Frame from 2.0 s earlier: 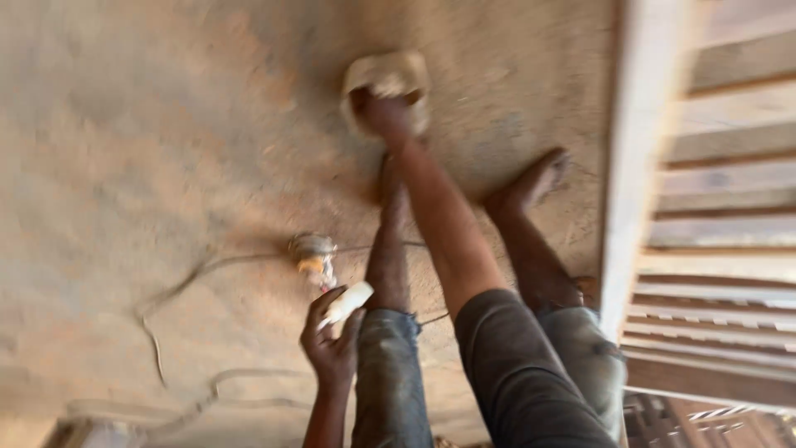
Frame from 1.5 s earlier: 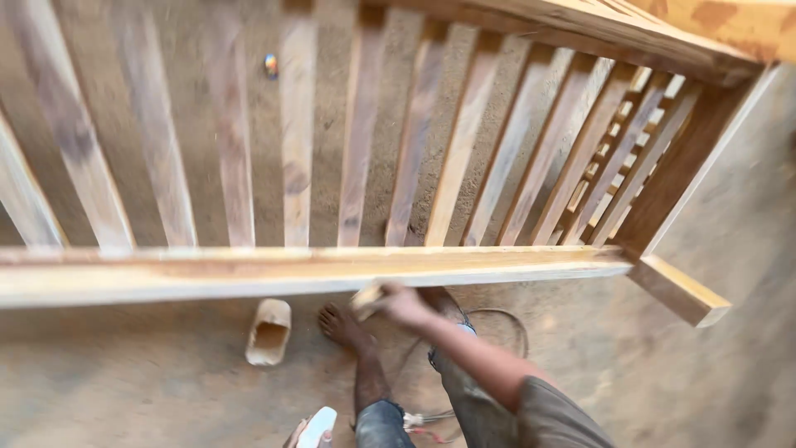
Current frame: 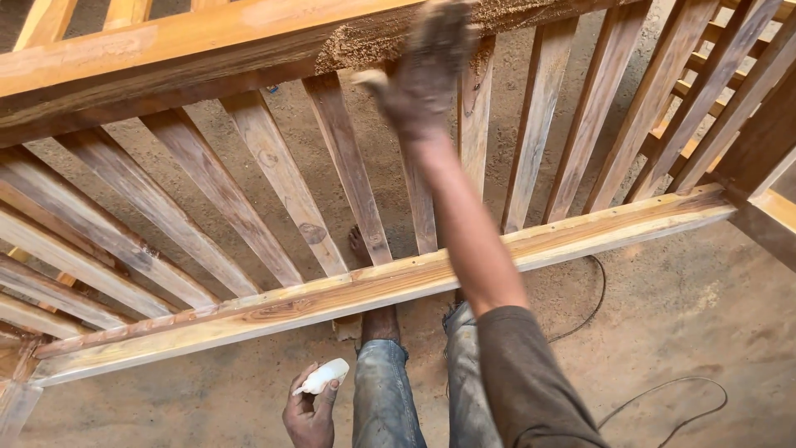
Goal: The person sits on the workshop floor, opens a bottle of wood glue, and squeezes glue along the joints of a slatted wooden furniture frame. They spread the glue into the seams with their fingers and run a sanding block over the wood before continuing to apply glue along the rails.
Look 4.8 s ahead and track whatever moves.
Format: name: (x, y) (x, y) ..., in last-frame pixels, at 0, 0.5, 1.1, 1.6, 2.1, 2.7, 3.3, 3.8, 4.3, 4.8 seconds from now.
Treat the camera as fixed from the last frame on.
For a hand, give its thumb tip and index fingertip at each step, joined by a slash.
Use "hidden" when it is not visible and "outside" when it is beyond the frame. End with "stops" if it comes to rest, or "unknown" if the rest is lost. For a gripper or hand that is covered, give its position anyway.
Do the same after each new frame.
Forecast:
small white glue bottle: (325, 376) (347, 367) (384, 348) (357, 363) (365, 366) (376, 357) (366, 363) (439, 313) (478, 281) (538, 90)
left hand: (335, 384)/(315, 367) (356, 373)/(337, 357) (392, 355)/(374, 338) (365, 369)/(346, 353) (373, 370)/(356, 354) (384, 362)/(365, 346) (378, 369)/(354, 353) (447, 320)/(430, 301) (496, 288)/(471, 261) (468, 400)/(423, 366)
right hand: (372, 64)/(444, 3) (426, 70)/outside (590, 17)/outside (248, 191)/(241, 104) (465, 35)/outside (550, 44)/outside (404, 212)/(397, 180) (506, 218)/(532, 179) (498, 294)/(479, 268) (530, 105)/(547, 78)

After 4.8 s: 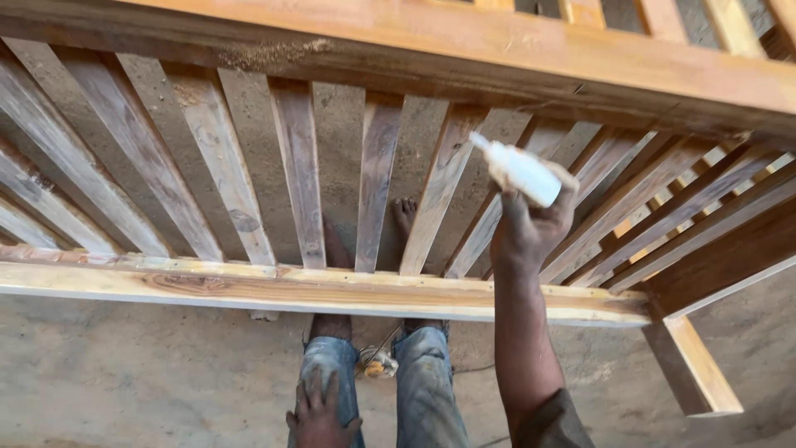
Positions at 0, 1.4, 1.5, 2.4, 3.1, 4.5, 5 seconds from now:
small white glue bottle: (522, 173) (496, 123) (500, 123) (537, 134) (519, 130) (561, 140) (580, 149)
left hand: (359, 420)/(329, 373) (343, 400)/(320, 364) stops
right hand: (510, 186)/(535, 164) (480, 133)/(521, 114) (484, 133)/(524, 115) (523, 141)/(556, 130) (504, 139)/(542, 122) (548, 151)/(581, 139) (567, 158)/(595, 147)

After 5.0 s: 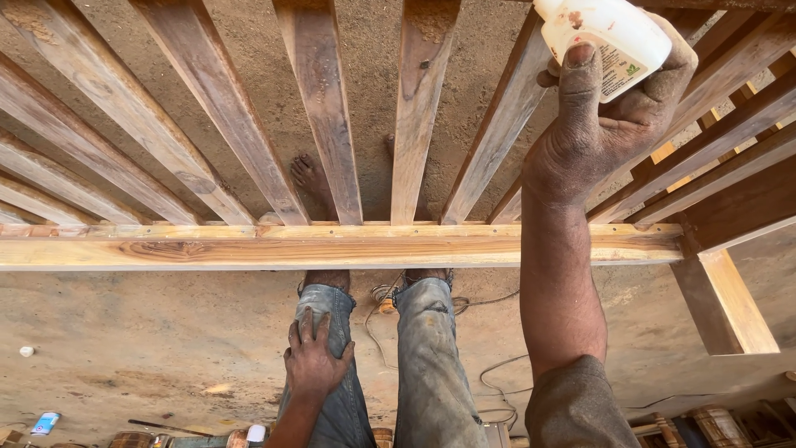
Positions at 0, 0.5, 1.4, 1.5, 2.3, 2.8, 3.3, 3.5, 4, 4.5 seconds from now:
small white glue bottle: (604, 41) (592, 42) (607, 39) (616, 40) (690, 52) (720, 58) (666, 54) (673, 53) (724, 63) (725, 61)
right hand: (583, 59)/(630, 35) (574, 63)/(626, 31) (585, 60)/(635, 35) (596, 61)/(641, 38) (671, 67)/(712, 49) (703, 70)/(731, 64) (649, 63)/(684, 59) (653, 72)/(689, 60) (710, 79)/(751, 66) (711, 79)/(742, 66)

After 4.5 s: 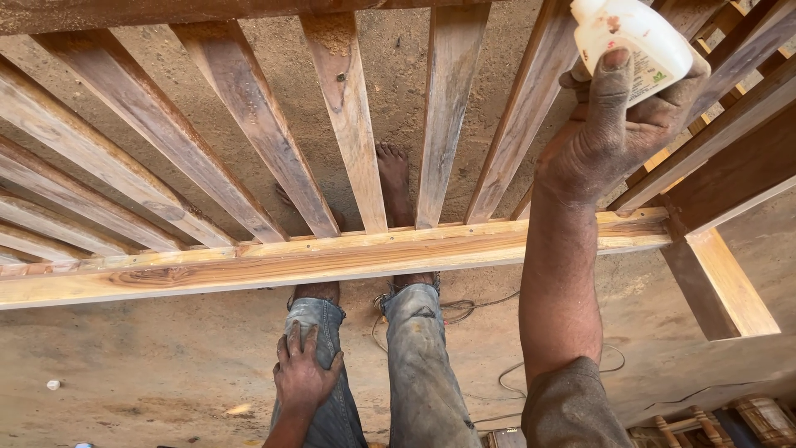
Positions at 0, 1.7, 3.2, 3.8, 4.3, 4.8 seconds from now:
small white glue bottle: (633, 46) hidden (349, 286) (358, 284) stops
left hand: (341, 357)/(312, 327) (344, 309)/(310, 288) (359, 290)/(342, 284) (365, 292)/(348, 282) stops
right hand: (620, 66)/(653, 49) (240, 287)/(238, 266) (373, 169)/(365, 164) outside outside (329, 1)/outside

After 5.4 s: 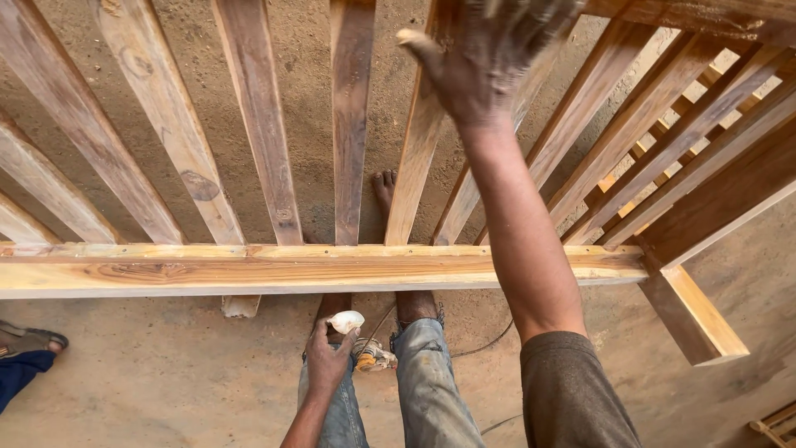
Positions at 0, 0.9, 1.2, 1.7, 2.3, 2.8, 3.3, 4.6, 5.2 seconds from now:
small white glue bottle: (346, 321) (342, 320) (340, 321) (342, 317) (340, 313) (334, 314) (331, 312) (341, 305) (340, 299)
left hand: (357, 330)/(339, 321) (355, 328)/(337, 320) (353, 329)/(336, 320) (355, 326)/(336, 316) (351, 322)/(335, 312) (347, 324)/(330, 316) (343, 320)/(327, 311) (353, 314)/(334, 302) (351, 308)/(332, 294)
right hand: (417, 47)/outside (445, 55)/(540, 16) (487, 45)/(574, 6) (435, 73)/(501, 22) (464, 53)/(550, 21) (440, 45)/outside (449, 113)/(524, 72) unknown

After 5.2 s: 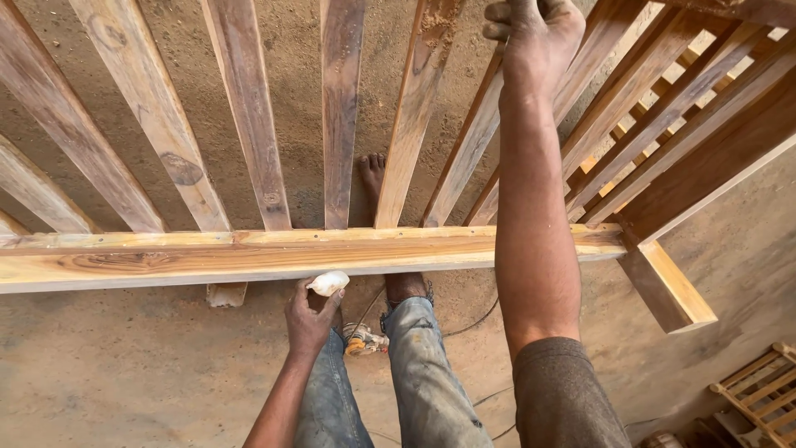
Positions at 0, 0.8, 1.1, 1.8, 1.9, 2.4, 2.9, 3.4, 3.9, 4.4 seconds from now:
small white glue bottle: (328, 284) (325, 280) (327, 276) (430, 184) (455, 170) (578, 39) (578, 34) (553, 37) (553, 38) (562, 36)
left hand: (341, 291)/(320, 278) (339, 290)/(319, 277) (340, 285)/(317, 270) (432, 208)/(413, 176) (450, 190)/(429, 155) (352, 385)/(318, 351) (349, 373)/(314, 350) stops
right hand: outside outside outside (435, 200)/(434, 169) (459, 185)/(462, 158) (566, 63)/(598, 43) (568, 58)/(602, 39) (547, 59)/(580, 40) (548, 58)/(580, 40) (559, 57)/(586, 44)

